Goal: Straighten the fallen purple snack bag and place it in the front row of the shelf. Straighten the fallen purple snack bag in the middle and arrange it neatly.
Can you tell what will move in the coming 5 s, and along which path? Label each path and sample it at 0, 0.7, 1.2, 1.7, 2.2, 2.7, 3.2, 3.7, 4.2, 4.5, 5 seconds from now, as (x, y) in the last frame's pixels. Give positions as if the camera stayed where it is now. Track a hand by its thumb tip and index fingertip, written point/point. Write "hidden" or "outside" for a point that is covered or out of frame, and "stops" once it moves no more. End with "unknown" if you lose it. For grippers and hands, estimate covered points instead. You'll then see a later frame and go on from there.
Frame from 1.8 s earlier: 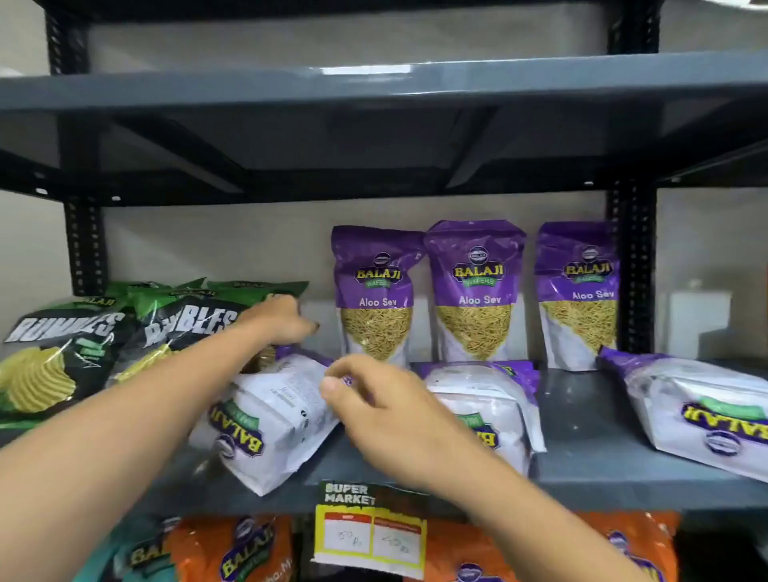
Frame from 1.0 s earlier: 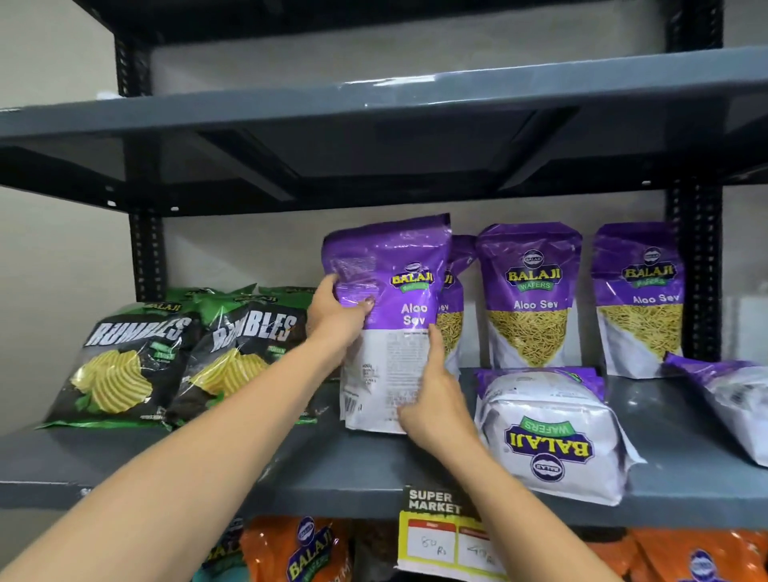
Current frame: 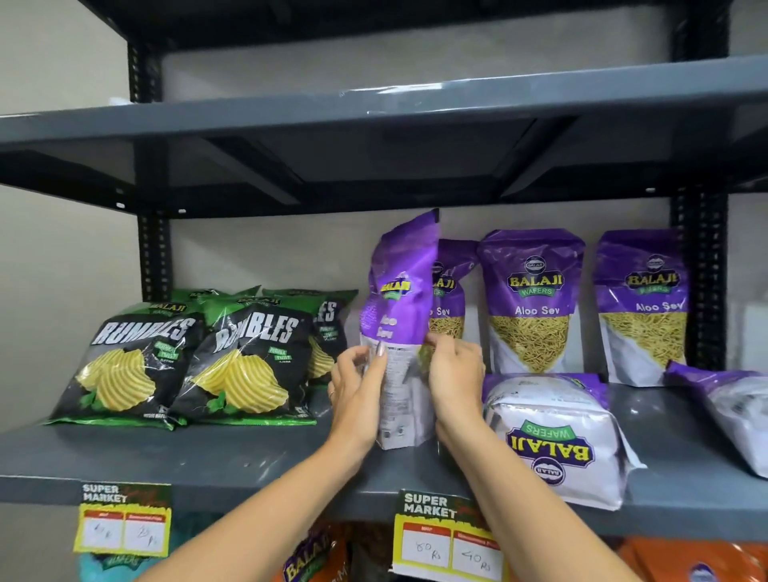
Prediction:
purple Aloo Sev snack bag: (403, 330) (377, 334) (370, 341) (365, 341) stops
purple Aloo Sev snack bag: (556, 436) (556, 436) (556, 436) (556, 436) (556, 436) (562, 409) (542, 327) (533, 325) (536, 330) (539, 329) (530, 330)
left hand: (385, 350)/(376, 350) (329, 330)/(355, 343) (308, 343)/(332, 353) (287, 350)/(309, 355) (529, 367)/(476, 324) (545, 373)/(474, 320) (554, 393)/(489, 301) (594, 400)/(537, 350) (579, 351)/(535, 344) (533, 362)/(533, 350) (501, 356)/(493, 355)
right hand: (440, 339)/(416, 341) (385, 358)/(400, 356) (374, 373)/(411, 365) (373, 378)/(417, 347) (590, 368)/(599, 400) (584, 372)/(603, 352) (572, 372)/(590, 320) (574, 352)/(555, 353) (556, 356)/(549, 336) (559, 365)/(546, 337) (542, 388)/(548, 340)

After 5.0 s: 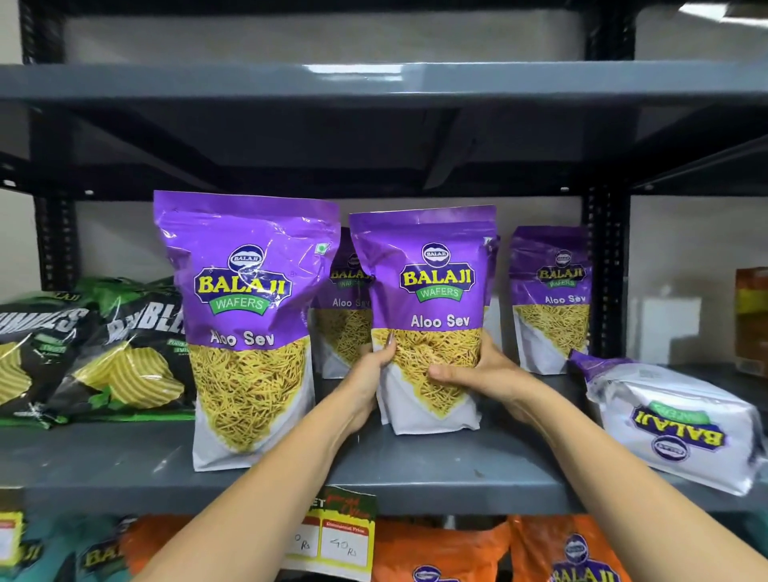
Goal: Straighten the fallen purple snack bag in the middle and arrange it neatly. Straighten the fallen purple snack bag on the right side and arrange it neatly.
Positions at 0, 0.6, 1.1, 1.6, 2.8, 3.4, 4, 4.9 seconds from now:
purple Aloo Sev snack bag: (672, 420) (672, 420) (672, 420) (669, 420) (604, 311) (611, 315) (608, 314) (621, 323)
left hand: (399, 346)/(399, 346) (396, 351)/(399, 342) (455, 421)/(398, 363) (605, 354)/(585, 367) (590, 386)/(544, 296) (654, 360)/(593, 357) (606, 334)/(578, 334) (578, 339)/(572, 345)
right hand: (427, 377)/(449, 330) (443, 420)/(453, 351) (503, 398)/(533, 307) (707, 347)/(723, 368) (632, 356)/(680, 312) (644, 350)/(632, 345) (624, 364)/(602, 344) (647, 377)/(661, 359)

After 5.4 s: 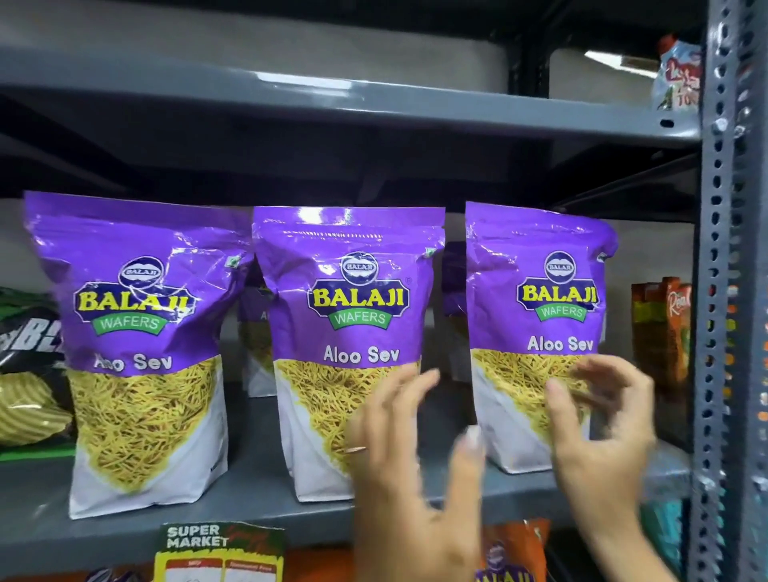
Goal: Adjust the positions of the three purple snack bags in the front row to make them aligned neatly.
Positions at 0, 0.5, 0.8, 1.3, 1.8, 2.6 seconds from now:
purple Aloo Sev snack bag: (142, 355) (142, 355) (142, 355) (151, 355) (171, 354) (179, 353)
purple Aloo Sev snack bag: (348, 350) (361, 349) stops
left hand: (482, 437)/(446, 373) (330, 356)/(293, 338) (334, 365)/(290, 337) (71, 365)/(76, 367) (95, 363)/(141, 383) (95, 367)/(141, 395)
right hand: (551, 384)/(585, 359) (359, 441)/(415, 346) (369, 433)/(444, 340) (162, 406)/(230, 358) (169, 399)/(220, 370) (223, 338)/(238, 331)

